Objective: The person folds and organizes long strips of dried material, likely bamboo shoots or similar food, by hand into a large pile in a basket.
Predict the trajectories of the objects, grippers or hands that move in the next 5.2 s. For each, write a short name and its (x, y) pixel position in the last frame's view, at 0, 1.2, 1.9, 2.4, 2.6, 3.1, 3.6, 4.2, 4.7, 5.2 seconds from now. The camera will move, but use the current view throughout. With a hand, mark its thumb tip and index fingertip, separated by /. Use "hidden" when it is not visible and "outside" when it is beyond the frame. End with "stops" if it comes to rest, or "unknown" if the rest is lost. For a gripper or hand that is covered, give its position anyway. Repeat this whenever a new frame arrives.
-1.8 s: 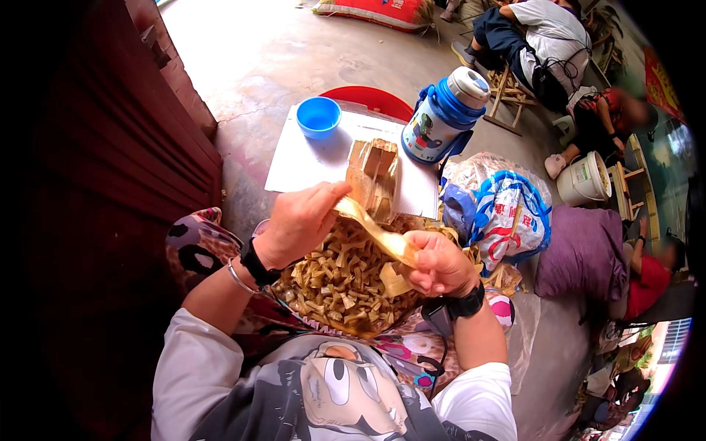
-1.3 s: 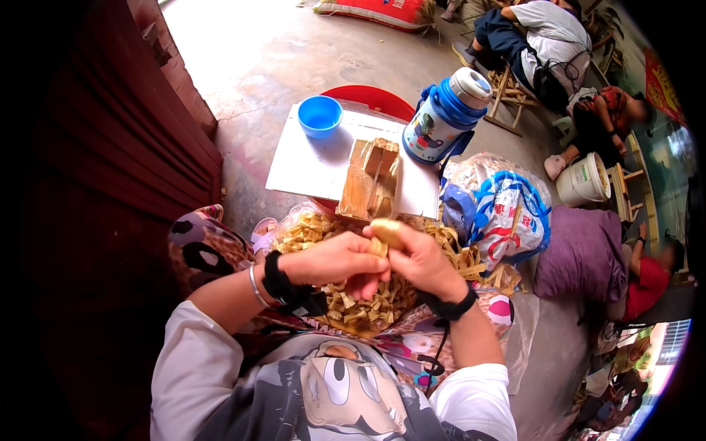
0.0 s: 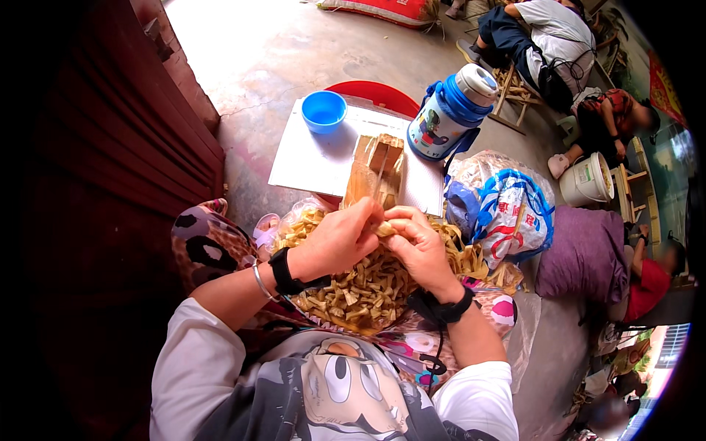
long pale yellow dried food strip: (384, 229) (389, 242) (395, 214) (405, 215) (403, 227) (390, 242) (392, 241) (395, 234) (397, 236) (396, 248)
left hand: (375, 234)/(376, 222) (372, 241)/(367, 241) (363, 220)/(377, 206) (373, 256)/(371, 255) (383, 233)/(389, 232) (383, 245)/(387, 232) (374, 240)/(382, 227) (383, 236)/(366, 239) (381, 225)/(377, 237) (386, 237)/(382, 241)
right hand: (391, 238)/(385, 228) (394, 227)/(395, 227) (403, 222)/(399, 228) (409, 240)/(397, 219) (399, 239)/(394, 221) (396, 232)/(390, 227) (397, 246)/(379, 226) (408, 225)/(399, 230) (414, 217)/(414, 220) (403, 222)/(405, 222)

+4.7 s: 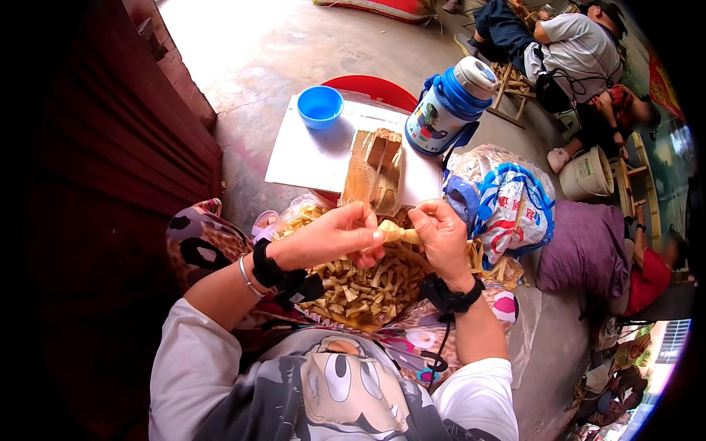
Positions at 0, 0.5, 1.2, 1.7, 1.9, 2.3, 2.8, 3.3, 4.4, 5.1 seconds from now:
long pale yellow dried food strip: (396, 233) (396, 245) (389, 187) (401, 190) (396, 198) (387, 206) (399, 228) (393, 231) (404, 230) (389, 246)
left hand: (380, 222)/(376, 234) (385, 234)/(381, 238) (352, 196)/(365, 185) (339, 206)/(345, 198) (357, 220)/(370, 206) (346, 203)/(355, 192) (385, 244)/(390, 229) (376, 239)/(380, 226) (376, 236)/(362, 236) (376, 248)/(370, 247)
right hand: (413, 212)/(414, 215) (402, 218)/(404, 218) (408, 203)/(405, 199) (416, 201)/(418, 205) (404, 207)/(401, 214) (418, 243)/(405, 233) (405, 225)/(396, 223) (386, 236)/(384, 220) (419, 209)/(411, 210) (393, 221)/(395, 219)

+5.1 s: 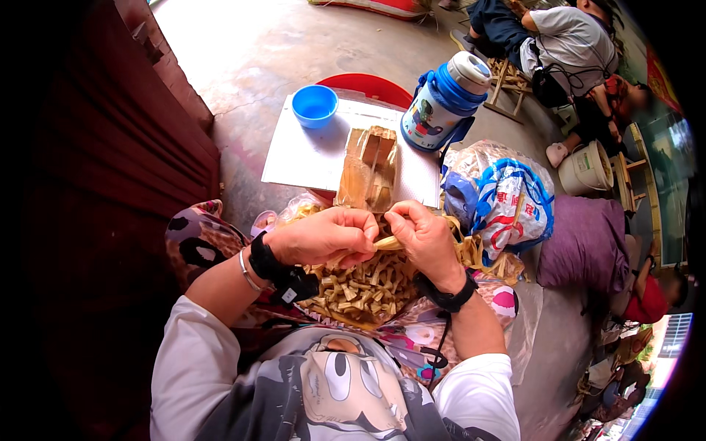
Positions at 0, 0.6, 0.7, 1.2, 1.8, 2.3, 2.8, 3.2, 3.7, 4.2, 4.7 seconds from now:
long pale yellow dried food strip: (387, 244) (385, 190) (398, 192) (396, 256) (412, 209) (396, 230) (393, 231) (388, 234) (401, 233) (390, 245) (383, 180)
left hand: (373, 245)/(368, 244) (338, 186)/(346, 177) (333, 195)/(340, 185) (363, 226)/(388, 211) (379, 254)/(375, 253) (388, 245)/(392, 225) (376, 239)/(378, 226) (374, 232)/(375, 222) (384, 241)/(366, 245) (379, 246)/(374, 246) (349, 184)/(361, 175)
right hand: (390, 219)/(392, 216) (412, 195)/(409, 189) (414, 198)/(412, 194) (391, 230)/(382, 234) (426, 230)/(414, 202) (409, 220)/(393, 220) (389, 241)/(388, 221) (396, 239)/(378, 223) (418, 206)/(419, 212) (394, 220)/(395, 221) (403, 193)/(403, 190)

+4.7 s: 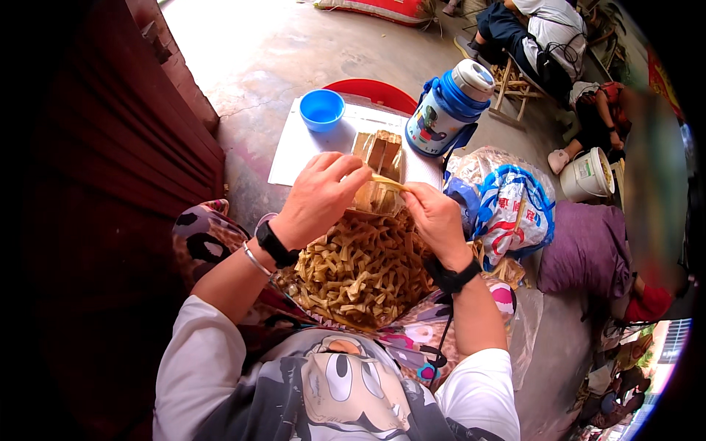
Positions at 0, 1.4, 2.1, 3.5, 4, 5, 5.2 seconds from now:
long pale yellow dried food strip: (386, 183) (390, 235) (389, 230) (397, 232) (378, 260) (357, 299) (357, 299)
left hand: (353, 186)/(364, 178) (387, 254)/(382, 269) (381, 239)/(382, 226) (375, 221)/(362, 241) (381, 237)/(383, 242) (371, 258)/(370, 254) (355, 290)/(352, 286)
right hand: (405, 196)/(405, 193) (399, 242)/(386, 221) (391, 237)/(390, 225) (421, 235)/(413, 228) (405, 255)/(395, 249) (426, 225)/(418, 220) (416, 229)/(409, 227)

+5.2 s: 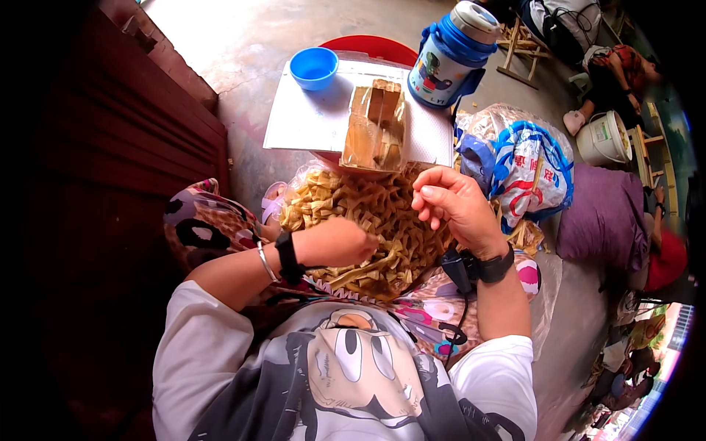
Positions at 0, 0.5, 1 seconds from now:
long pale yellow dried food strip: (367, 269) (377, 242) (389, 207)
left hand: (364, 257)/(362, 252) (366, 263)/(369, 259) (362, 199)/(378, 180)
right hand: (427, 187)/(419, 185) (412, 220)/(401, 209) (409, 226)/(403, 233)

